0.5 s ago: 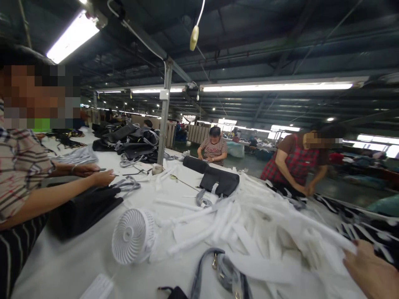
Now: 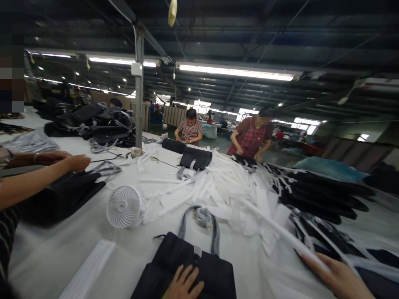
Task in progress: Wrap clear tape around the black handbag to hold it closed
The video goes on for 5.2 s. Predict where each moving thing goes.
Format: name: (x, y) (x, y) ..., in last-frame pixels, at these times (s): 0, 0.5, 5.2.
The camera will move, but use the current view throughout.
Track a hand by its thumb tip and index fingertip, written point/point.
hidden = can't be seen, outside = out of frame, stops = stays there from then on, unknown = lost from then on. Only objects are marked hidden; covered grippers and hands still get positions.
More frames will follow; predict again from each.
black handbag: (187, 270) outside (188, 288)
white foam strip: hidden (275, 279) outside
left hand: outside/(204, 283) outside/(200, 286) (174, 283)/(168, 274)

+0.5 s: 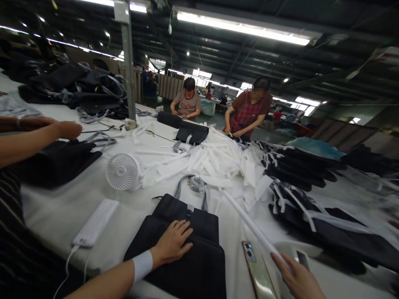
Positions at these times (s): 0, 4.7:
black handbag: (184, 248) (184, 231)
white foam strip: (252, 224) (261, 238)
left hand: (191, 244)/(194, 229) (173, 227)/(168, 222)
right hand: (272, 246)/(270, 247) (193, 236)/(195, 235)

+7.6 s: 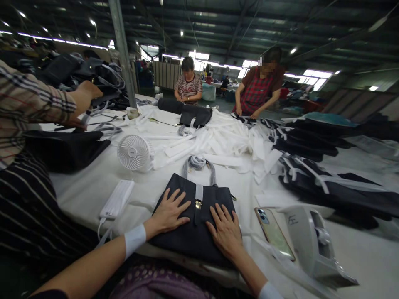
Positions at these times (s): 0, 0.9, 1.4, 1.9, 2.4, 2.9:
white foam strip: (274, 200) (266, 202) (231, 207) (244, 220) (248, 223) (267, 222)
left hand: (189, 218)/(191, 201) (204, 228)/(212, 211) (204, 226)/(211, 211) (204, 227)/(212, 212) (215, 224)/(223, 211) (225, 222)/(229, 210)
right hand: (209, 221)/(210, 206) (277, 204)/(267, 194) (251, 226)/(236, 211) (244, 209)/(234, 203) (256, 232)/(256, 232) (270, 230)/(266, 236)

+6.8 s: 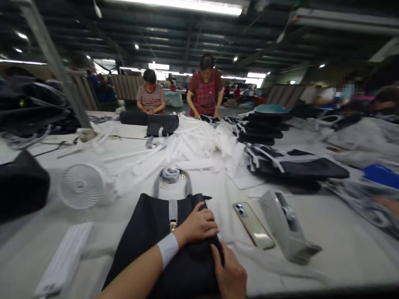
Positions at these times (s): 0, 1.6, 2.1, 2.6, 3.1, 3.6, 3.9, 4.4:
black handbag: (168, 245) (165, 248) (170, 254) (161, 226) (164, 223) (164, 229) stops
white foam strip: hidden (218, 239) (119, 264) (106, 230) (128, 228) (122, 251) (122, 237) (127, 231)
left hand: (218, 231)/(216, 231) (193, 209)/(197, 209) (117, 258)/(130, 244) (108, 225)/(108, 230) (127, 225)/(121, 233) (135, 227)/(140, 226) (113, 252)/(115, 256) (116, 247)/(122, 251)
right hand: (215, 251)/(216, 243) (257, 206)/(253, 206) (157, 218)/(155, 213) (129, 227)/(132, 232) (134, 223)/(137, 229) (131, 220)/(132, 225) (130, 220)/(132, 224) (130, 220)/(127, 222)

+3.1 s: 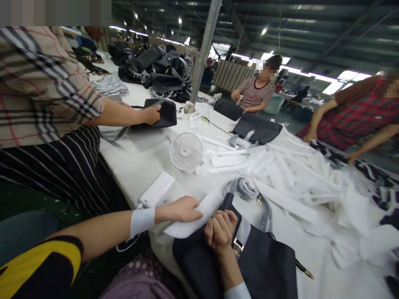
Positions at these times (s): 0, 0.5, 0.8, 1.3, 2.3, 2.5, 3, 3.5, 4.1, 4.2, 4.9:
black handbag: (243, 256) (239, 260) (239, 261) (240, 259) (240, 270) (237, 276) (228, 265) (231, 266) (230, 268) (231, 268) (233, 274)
white foam strip: (198, 216) (186, 229) (194, 221) (198, 219) hidden hidden hidden hidden hidden hidden hidden
left hand: (199, 213)/(192, 215) (203, 220)/(206, 222) (184, 227)/(184, 231) (187, 225)/(188, 231) (191, 232)/(191, 224) (200, 254)/(206, 231) (201, 259)/(210, 241) (200, 258)/(213, 242) (201, 259)/(212, 243) (200, 258)/(212, 243) (211, 278)/(229, 262)
right hand: (210, 221)/(210, 228) (208, 215)/(206, 219) (207, 214)/(206, 218) (207, 214)/(204, 214) (195, 246)/(201, 224) (195, 249)/(203, 226) outside outside outside outside outside

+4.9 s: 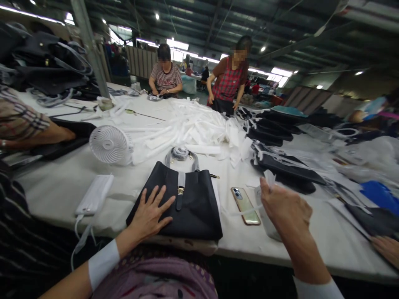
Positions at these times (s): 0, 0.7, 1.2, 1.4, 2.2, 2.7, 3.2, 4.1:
clear tape strip: (265, 187) (190, 199) (191, 200) (193, 200) (187, 197) stops
left hand: (168, 215)/(174, 197) (173, 219)/(174, 204) (166, 201)/(157, 198) (165, 194)/(156, 195) (150, 192)/(152, 194) (146, 190)/(147, 192) (135, 179)/(135, 185) (134, 171)/(145, 173)
right hand: (256, 179)/(263, 195) (164, 184)/(167, 196) (164, 194)/(164, 188) (170, 196)/(166, 186) (168, 201)/(164, 198) (162, 197)/(156, 190) stops

